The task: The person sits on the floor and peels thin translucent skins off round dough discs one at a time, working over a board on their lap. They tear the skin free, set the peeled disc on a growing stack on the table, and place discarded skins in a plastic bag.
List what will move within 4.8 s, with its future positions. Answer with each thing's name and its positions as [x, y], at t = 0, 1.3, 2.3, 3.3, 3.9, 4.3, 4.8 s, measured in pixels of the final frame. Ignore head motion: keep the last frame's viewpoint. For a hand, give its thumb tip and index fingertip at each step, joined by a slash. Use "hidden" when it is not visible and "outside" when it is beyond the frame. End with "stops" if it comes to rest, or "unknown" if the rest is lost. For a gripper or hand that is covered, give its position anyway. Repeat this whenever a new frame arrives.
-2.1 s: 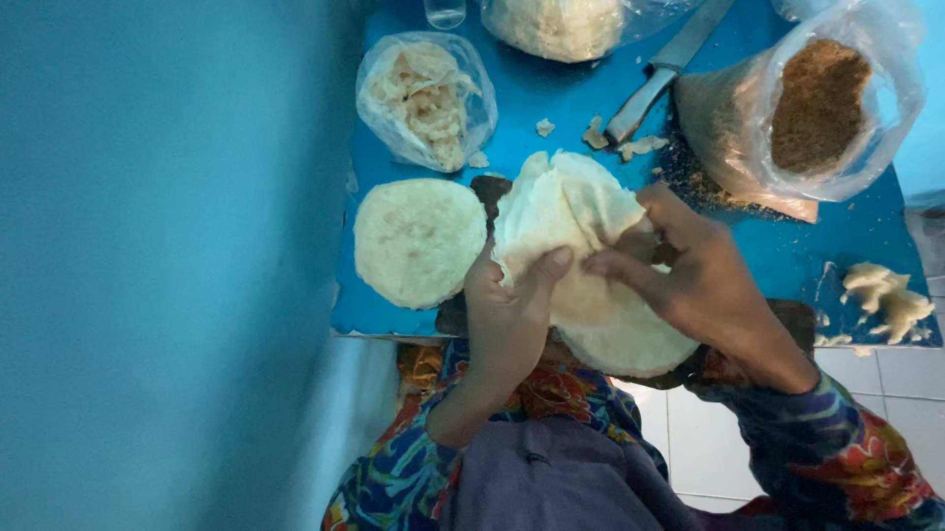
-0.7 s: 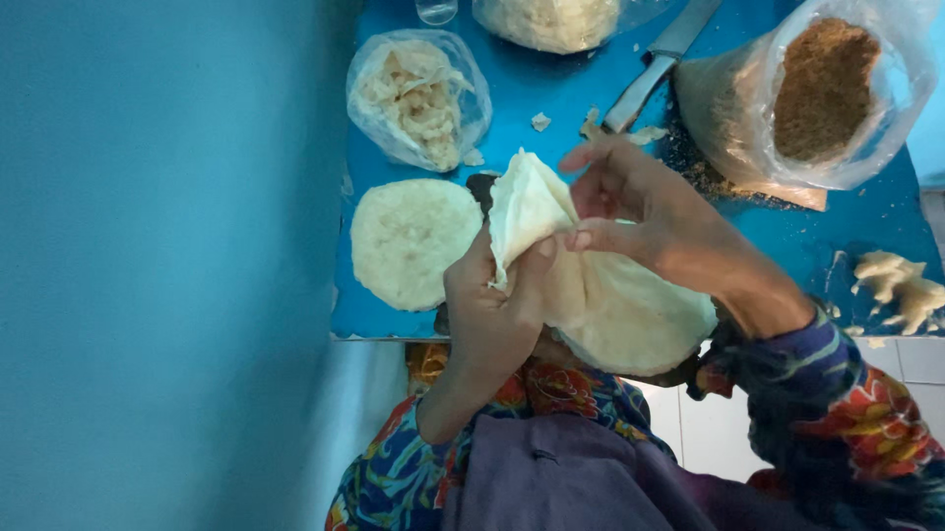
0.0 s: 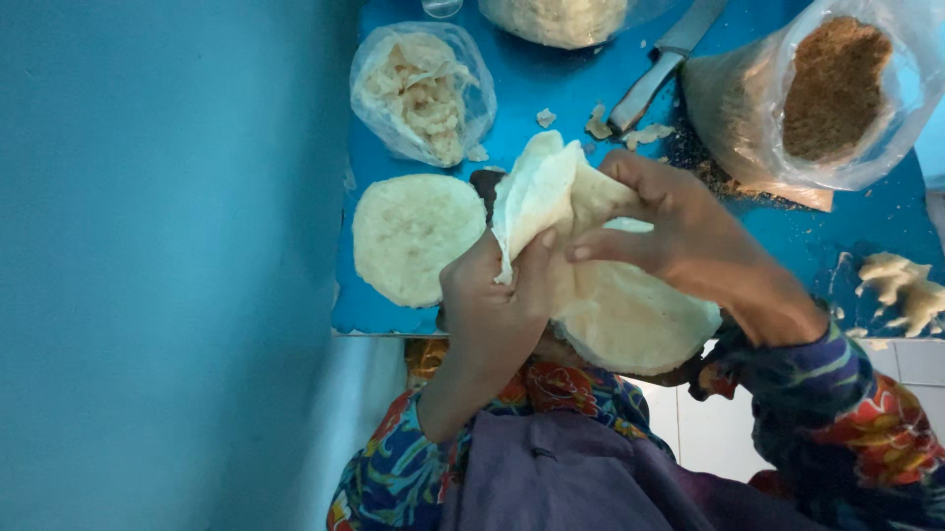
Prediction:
round pale dough wrapper: [532, 195] [519, 213] [456, 232] stops
thin translucent dough wrapper: [594, 214] [606, 232] [597, 241] [630, 276] [682, 253] [671, 253] [625, 257]
left hand: [547, 236]/[542, 208] [537, 225]/[532, 204] [496, 188]/[610, 169] [527, 198]/[640, 189] [655, 259]/[676, 228] [647, 232]/[660, 242] [573, 171]/[590, 203]
right hand: [576, 248]/[576, 212] [586, 221]/[577, 187] [646, 288]/[625, 223] [712, 214]/[716, 191] [720, 230]/[709, 234] [714, 217]/[706, 201] [661, 269]/[630, 227]

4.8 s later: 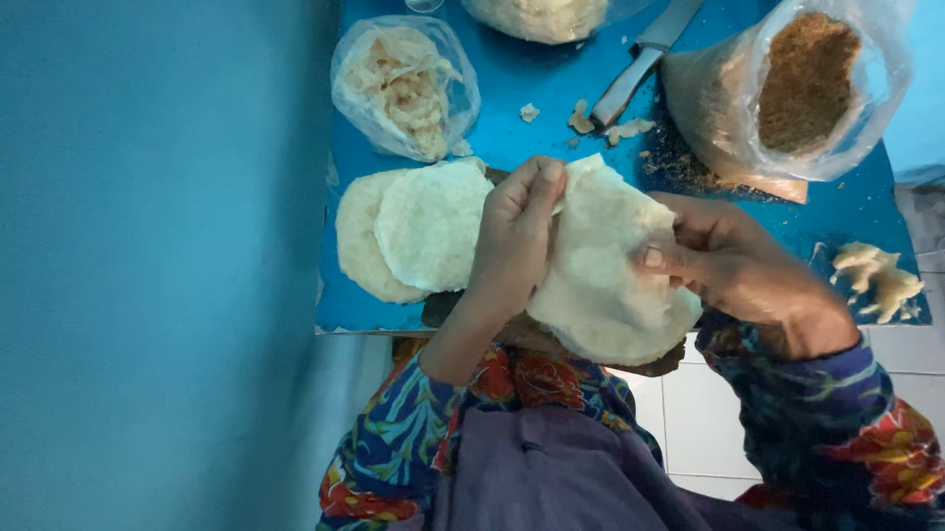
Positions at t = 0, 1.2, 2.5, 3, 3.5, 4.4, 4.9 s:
thin translucent dough wrapper: [605, 248] [647, 219] [621, 222] [620, 224] [624, 236] [634, 226] [652, 221]
left hand: [554, 164]/[571, 196] [654, 293]/[623, 226] [635, 259]/[621, 201] [612, 249]/[616, 212] [596, 223]/[603, 195] [621, 231]/[603, 204] [594, 216]/[592, 211]
right hand: [640, 259]/[610, 219] [667, 218]/[691, 124] [647, 235]/[648, 227] [645, 235]/[641, 235] [668, 220]/[681, 206] [669, 197]/[673, 181] [642, 229]/[649, 198]

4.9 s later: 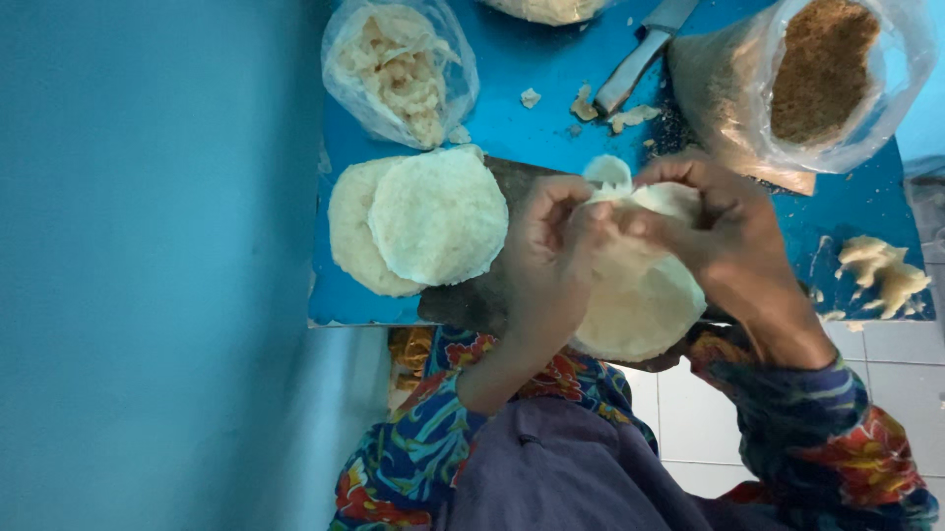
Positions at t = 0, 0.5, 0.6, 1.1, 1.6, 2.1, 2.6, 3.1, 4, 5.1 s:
thin translucent dough wrapper: [657, 214] [670, 211] [681, 201] [673, 197] [679, 209] [661, 210] [674, 216] [673, 221] [647, 218] [666, 223]
torn dough wrapper with a hole: hidden [607, 207] [596, 201] [595, 198] [603, 218] [603, 211] [609, 221] [608, 213] [621, 211] [622, 220]
left hand: [597, 208]/[595, 203] [628, 213]/[633, 202] [597, 203]/[607, 189] [595, 202]/[602, 189] [615, 210]/[604, 214] [643, 230]/[612, 196] [647, 229]/[618, 213] [610, 228]/[600, 197] [623, 221]/[610, 196] [644, 238]/[633, 226]
right hand: [646, 222]/[654, 189] [698, 178]/[695, 167] [715, 168]/[710, 153] [677, 189]/[678, 168] [687, 188]/[687, 180] [660, 208]/[662, 192] [680, 208]/[682, 196] [687, 200]/[688, 189] [668, 227]/[676, 198] [677, 222]/[682, 206]

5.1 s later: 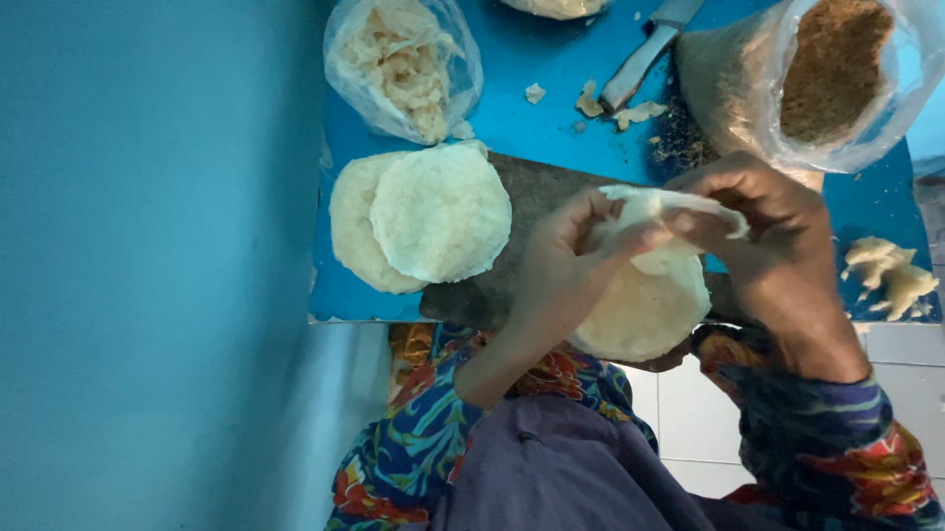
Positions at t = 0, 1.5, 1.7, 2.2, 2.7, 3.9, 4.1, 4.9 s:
thin translucent dough wrapper: [672, 221] [655, 224] [681, 209] [748, 183] [750, 200] [626, 300] [625, 308] [628, 297]
torn dough wrapper with a hole: [628, 218] [608, 212] [596, 216] [579, 221] [501, 210] [462, 229] stops
left hand: [649, 237]/[638, 225] [619, 213]/[619, 209] [606, 213]/[604, 211] [584, 211]/[576, 205] [526, 197]/[509, 196] [581, 310]/[592, 307] [571, 327]/[574, 327] [582, 244]/[584, 244]
right hand: [683, 221]/[689, 204] [679, 218]/[682, 200] [720, 192]/[730, 190] [821, 144]/[825, 155] [813, 147]/[819, 148] [690, 344]/[678, 290] [686, 340]/[683, 320] [671, 259]/[674, 246]

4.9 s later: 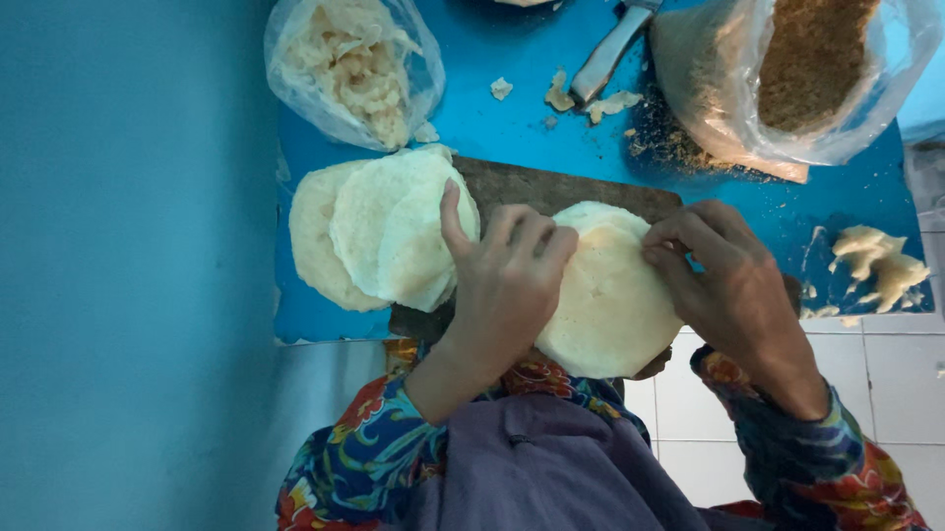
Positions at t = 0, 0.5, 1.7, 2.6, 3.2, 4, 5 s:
thin translucent dough wrapper: [608, 295] [614, 297] [611, 280] [618, 274] [611, 297] [616, 286] [604, 319]
left hand: [558, 242]/[560, 243] [582, 252]/[577, 244] [569, 242]/[596, 217] [613, 276]/[602, 236] [604, 227]/[595, 211] [609, 218]/[599, 203] [494, 258]/[467, 194]
right hand: [651, 253]/[653, 240] [673, 257]/[677, 238] [649, 274]/[646, 253] [643, 230]/[634, 205] [628, 238]/[635, 220] [648, 221]/[649, 198] [663, 330]/[646, 308]

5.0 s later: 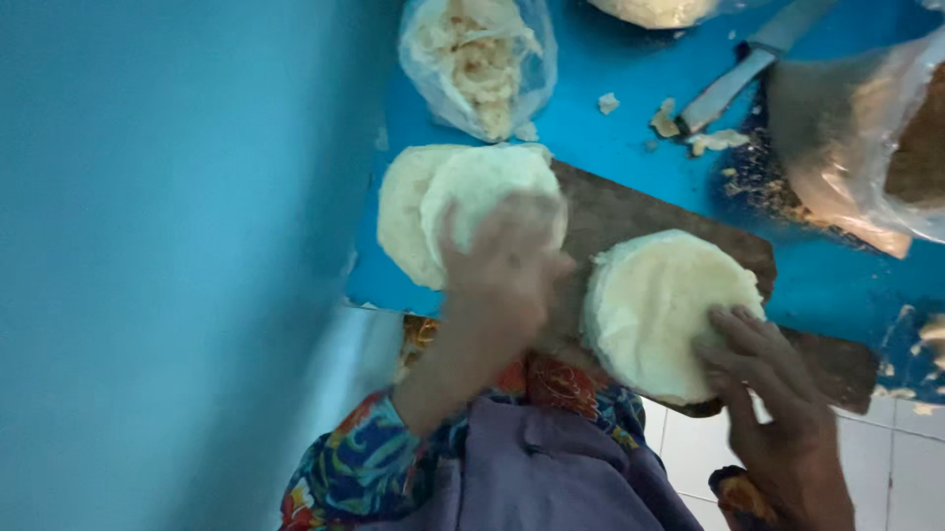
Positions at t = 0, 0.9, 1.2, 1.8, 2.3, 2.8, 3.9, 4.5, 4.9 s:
torn dough wrapper with a hole: [517, 221] [565, 268] [669, 310] [724, 313] [768, 297] [752, 314] [833, 291] [702, 312] [726, 381]
left hand: [567, 269]/[559, 202] [553, 227]/[558, 224] [648, 265]/[651, 267] [694, 296]/[692, 296] [739, 272]/[736, 249] [734, 305]/[745, 287] [796, 264]/[801, 245] [681, 256]/[674, 241] [697, 324]/[696, 304]
right hand: [718, 376]/[706, 350] [687, 331]/[712, 245] [725, 308]/[716, 277] [817, 319]/[824, 301] [859, 285]/[875, 273] [784, 321]/[775, 264] [926, 272]/[906, 277] [763, 287]/[741, 295] [803, 363]/[781, 352]

